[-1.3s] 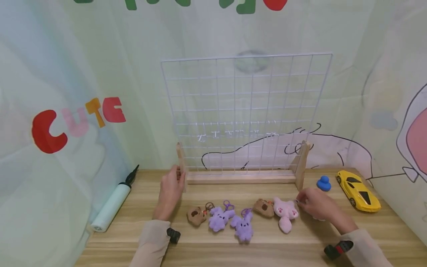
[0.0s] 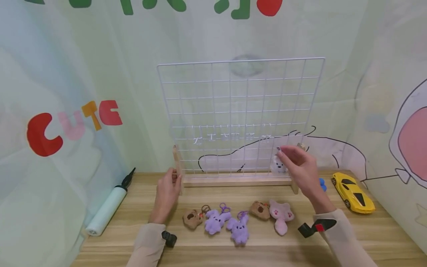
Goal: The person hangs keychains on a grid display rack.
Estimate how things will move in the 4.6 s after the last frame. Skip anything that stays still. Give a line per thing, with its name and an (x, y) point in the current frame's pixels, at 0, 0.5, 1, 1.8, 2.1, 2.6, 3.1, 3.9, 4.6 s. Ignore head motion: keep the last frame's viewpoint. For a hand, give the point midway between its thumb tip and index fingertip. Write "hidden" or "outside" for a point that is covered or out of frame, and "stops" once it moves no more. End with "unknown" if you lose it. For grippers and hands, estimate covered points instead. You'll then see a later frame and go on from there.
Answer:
white plush dog keychain: (278, 165) (272, 156) (269, 156) (266, 150) stops
pink plush keychain: (281, 215) (281, 215) (281, 215) (281, 215) (281, 215) (281, 213) (280, 213) (280, 206) (278, 207)
right hand: (270, 152) (266, 142) (267, 143) (270, 162) (267, 179) (274, 200) (270, 198) (269, 199) (272, 192)

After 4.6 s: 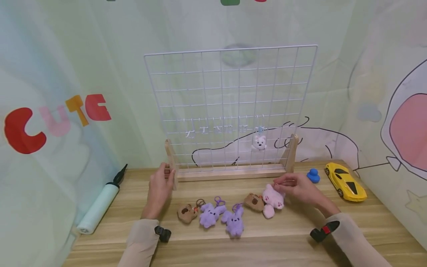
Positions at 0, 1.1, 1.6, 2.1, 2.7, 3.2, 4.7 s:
pink plush keychain: (272, 200) (270, 181) (253, 166) (242, 154) (238, 149) (239, 146) (246, 143)
right hand: (266, 185) (259, 162) (248, 147) (237, 134) (236, 128) (237, 135) (247, 194)

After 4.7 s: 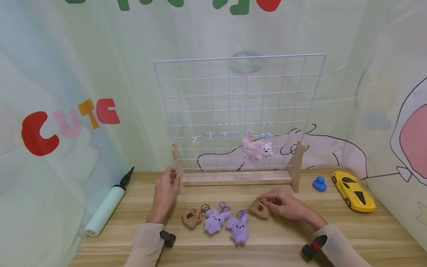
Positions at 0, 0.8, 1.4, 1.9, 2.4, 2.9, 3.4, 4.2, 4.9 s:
brown capybara plush keychain: (260, 210) (260, 202) (261, 205) (254, 194) (239, 192) (242, 170) (235, 154) stops
right hand: (252, 200) (256, 200) (255, 190) (248, 176) (235, 171) (236, 155) (234, 141) (231, 137) (230, 181)

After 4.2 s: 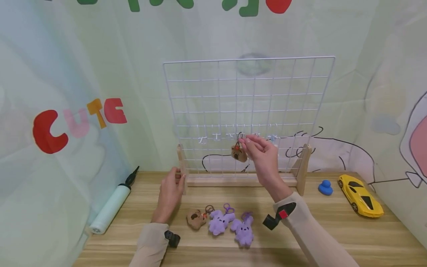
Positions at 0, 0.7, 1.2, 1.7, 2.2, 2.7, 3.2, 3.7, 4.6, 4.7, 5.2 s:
purple plush bunny keychain: (244, 232) (244, 232) (244, 232) (244, 230) (245, 225) (247, 218) (247, 196) (234, 181) (225, 160) stops
right hand: (237, 139) (236, 182) (239, 209) (237, 211) (240, 200) (240, 196) (240, 181) (228, 167) (223, 142) stops

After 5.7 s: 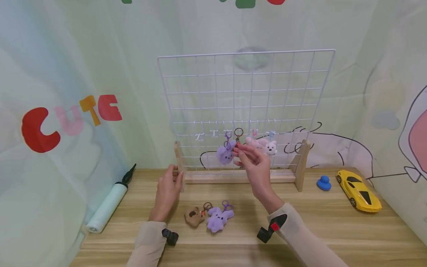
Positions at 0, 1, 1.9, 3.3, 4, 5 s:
purple plush bunny keychain: (218, 220) (218, 220) (218, 218) (227, 190) (218, 172) (212, 162)
right hand: (229, 149) (217, 201) (217, 205) (217, 176) (209, 157) (207, 145)

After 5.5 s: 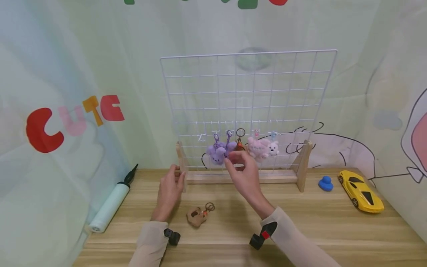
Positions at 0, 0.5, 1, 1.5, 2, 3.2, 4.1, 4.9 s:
brown capybara plush keychain: (197, 217) (197, 217) (197, 217) (197, 217) (197, 217) (199, 216) (197, 216) (207, 208)
right hand: (218, 158) (211, 188) (204, 200) (200, 209) (204, 215) (202, 216) (203, 213) (203, 192)

